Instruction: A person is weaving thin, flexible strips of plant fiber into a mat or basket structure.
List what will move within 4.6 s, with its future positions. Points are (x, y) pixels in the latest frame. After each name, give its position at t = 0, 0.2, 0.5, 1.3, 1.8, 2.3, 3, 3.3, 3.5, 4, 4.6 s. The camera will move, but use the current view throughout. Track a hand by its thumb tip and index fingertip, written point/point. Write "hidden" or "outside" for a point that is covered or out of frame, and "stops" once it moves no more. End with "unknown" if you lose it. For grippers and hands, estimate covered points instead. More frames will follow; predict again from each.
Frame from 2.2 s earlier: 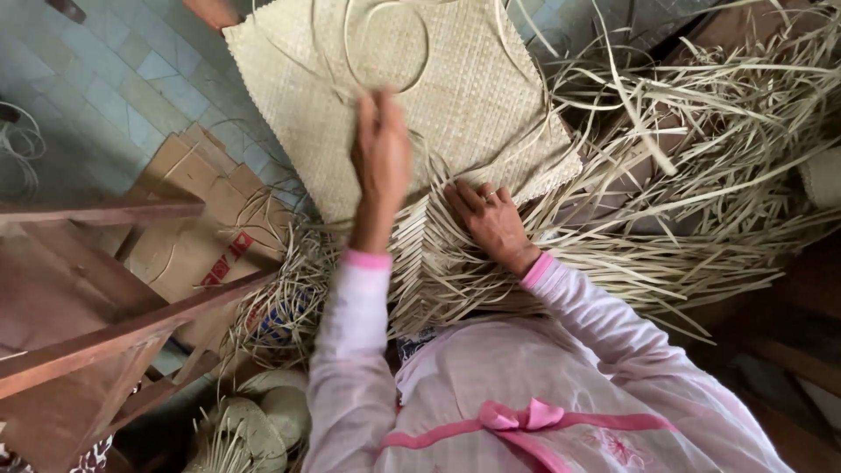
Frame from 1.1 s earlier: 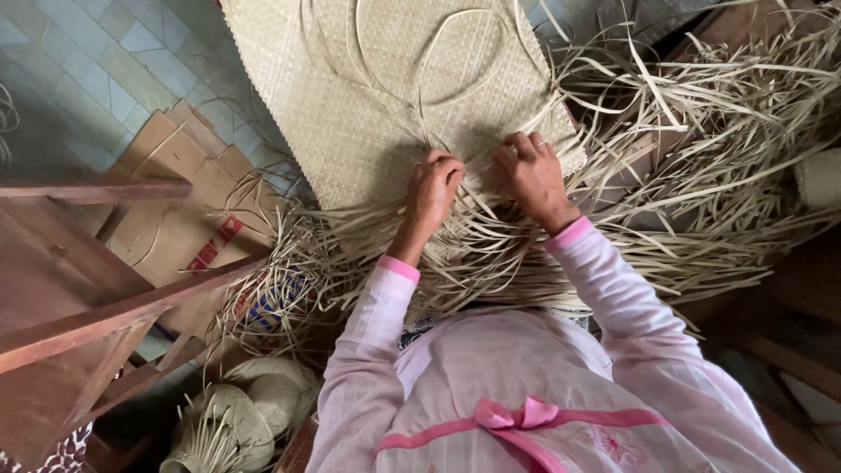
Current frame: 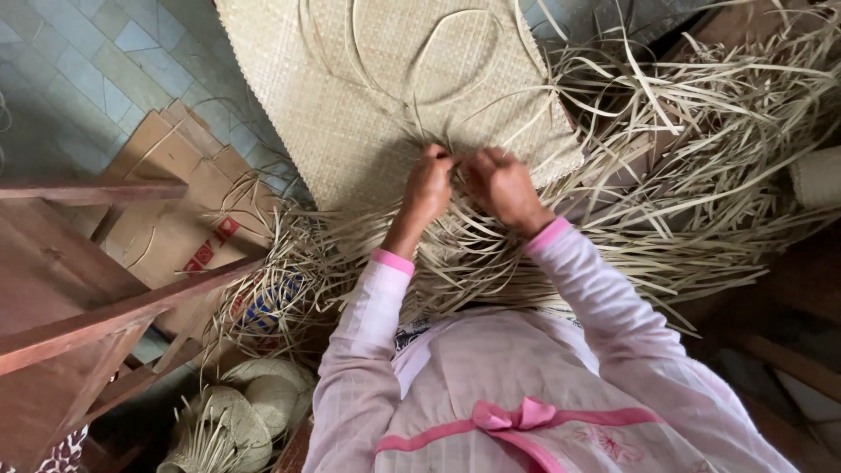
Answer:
woven fiber mat with loose ends: (405, 112) (408, 113) (410, 114) (422, 107) (411, 103) stops
left hand: (449, 175)/(460, 161) (449, 167)/(460, 159) (477, 124)/(466, 119) (58, 109)/(110, 181) (533, 49)/(530, 41) outside (393, 41)/(389, 28) (546, 112)/(531, 115) (517, 119)/(505, 133) (351, 51)/(321, 1) (426, 170)/(421, 172)
right hand: (469, 172)/(468, 166) (462, 185)/(454, 175) (461, 193)/(456, 185) (470, 203)/(453, 173) (468, 210)/(459, 181) (461, 208)/(456, 179) (458, 194)/(450, 176) (461, 203)/(463, 197) (454, 198)/(459, 191) (455, 205)/(445, 173) (451, 196)/(434, 173)

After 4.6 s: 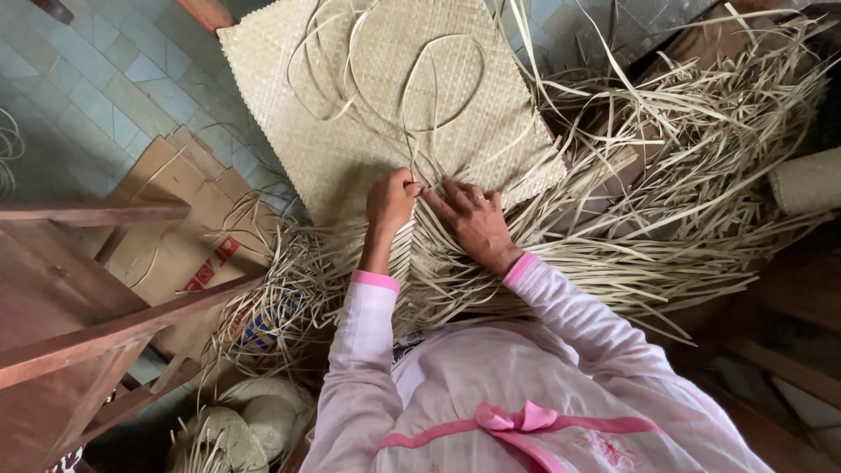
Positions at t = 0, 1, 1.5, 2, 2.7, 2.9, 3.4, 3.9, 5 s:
left hand: (417, 187)/(413, 188) (419, 193)/(410, 195) (411, 170)/(412, 181) (439, 152)/(412, 151) (444, 141)/(437, 125) (407, 40)/(408, 23) (361, 60)/(343, 33) (449, 168)/(446, 169) (445, 161)/(445, 161)
right hand: (442, 211)/(425, 189) (447, 215)/(426, 197) (447, 217)/(424, 202) (442, 218)/(426, 206) (440, 217)/(426, 204) (460, 223)/(421, 202) (444, 214)/(426, 202) (445, 223)/(433, 199) (459, 216)/(433, 202)

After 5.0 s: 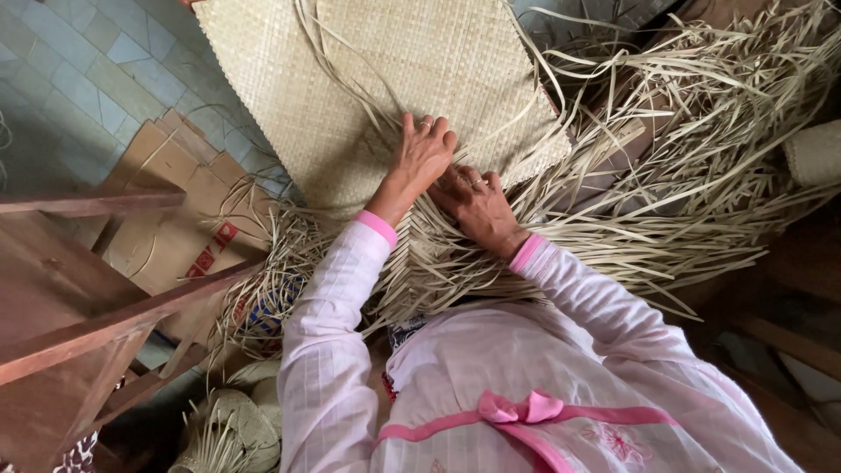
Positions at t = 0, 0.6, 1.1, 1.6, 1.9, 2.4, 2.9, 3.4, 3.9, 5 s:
woven fiber mat with loose ends: (390, 108) (395, 104) (400, 105) (403, 97) (410, 108) (419, 114) stops
long pale fiber strip: hidden hidden hidden hidden hidden hidden hidden (605, 297) (568, 319) (575, 316)
left hand: (442, 143)/(442, 144) (363, 3)/outside (432, 183)/(446, 149) (419, 139)/(432, 115) (408, 125)/(421, 114) (421, 284)/(429, 272) (492, 301)/(496, 290) (489, 290)/(489, 287) (507, 313)/(511, 311) (537, 318)/(530, 317)
right hand: (457, 202)/(430, 188) (459, 202)/(428, 181) (477, 191)/(470, 180) (583, 236)/(580, 243) (534, 278)/(522, 268) (516, 287)/(501, 259) (610, 262)/(599, 243) (681, 260)/(676, 251) (618, 296)/(615, 293) (662, 254)/(647, 260)

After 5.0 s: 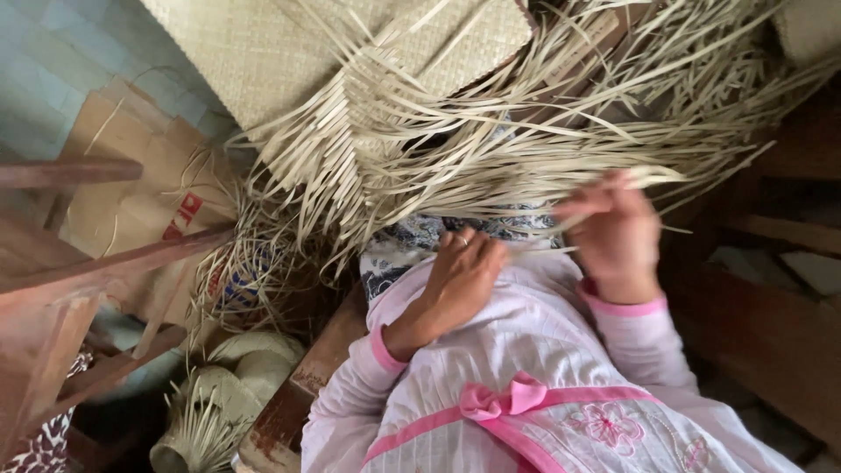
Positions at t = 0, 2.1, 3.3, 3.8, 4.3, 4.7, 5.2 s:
long pale fiber strip: (539, 251) (238, 112) (388, 149) (346, 152) (364, 148) (364, 143) (449, 81)
left hand: (502, 260)/(495, 259) outside (386, 133)/(403, 130) (201, 98)/(222, 84) (245, 97)/(255, 81) (234, 93)/(244, 78) (430, 149)/(443, 139)
right hand: (624, 170)/(608, 180) outside (410, 160)/(426, 184) (465, 183)/(472, 208) (485, 183)/(490, 205) (497, 174)/(492, 187) (465, 15)/outside

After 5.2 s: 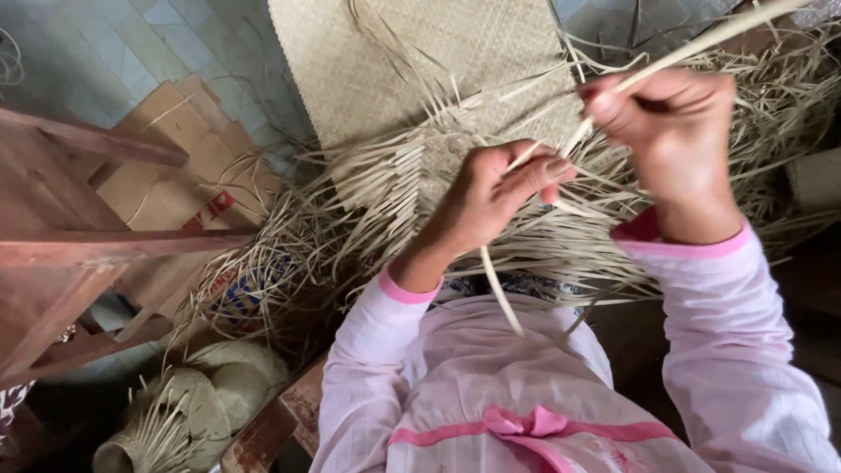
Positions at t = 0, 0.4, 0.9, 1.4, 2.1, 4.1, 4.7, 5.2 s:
long pale fiber strip: (576, 139) (599, 185) (550, 220) (598, 153) (535, 223) (484, 211) (514, 232) (501, 242)
left hand: (554, 181)/(561, 179) (371, 276)/(383, 268) (523, 227)/(522, 225) (429, 229)/(432, 230) (437, 231)/(431, 245) (339, 235)/(336, 212) (484, 235)/(500, 230) (486, 253)/(502, 227)

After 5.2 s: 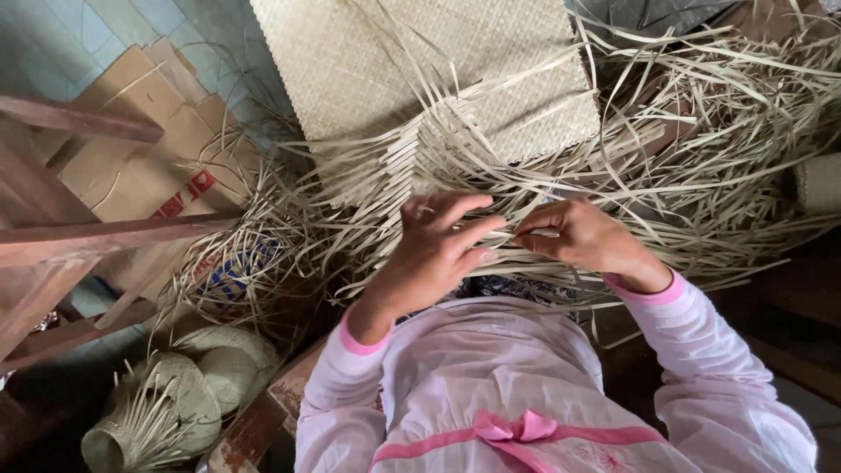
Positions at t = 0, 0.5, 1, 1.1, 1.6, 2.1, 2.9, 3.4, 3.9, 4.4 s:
woven fiber mat with loose ends: (424, 81) (424, 81) (424, 81) (424, 81) (424, 81) (424, 81) (424, 81) (424, 81) (402, 71) (404, 74)
long pale fiber strip: (502, 236) (495, 241) (504, 198) (509, 183) (438, 147) (448, 153) (447, 129) (444, 130) (433, 107) (432, 125)
left hand: (485, 249)/(503, 221) (483, 247)/(484, 230) (432, 203)/(434, 215) (411, 198)/(415, 199) (424, 141)/(429, 158) (408, 158)/(433, 155) (418, 134)/(431, 135) (412, 137)/(428, 132) (406, 120)/(415, 115) (409, 140)/(412, 137)
right hand: (526, 244)/(515, 243) (517, 247)/(509, 248) (577, 208)/(568, 204) (595, 183)/(585, 174) (451, 142)/(445, 149) (467, 154)/(458, 155) (478, 121)/(474, 122) (473, 114)/(465, 113) (454, 96)/(452, 95) (456, 119)/(454, 115)

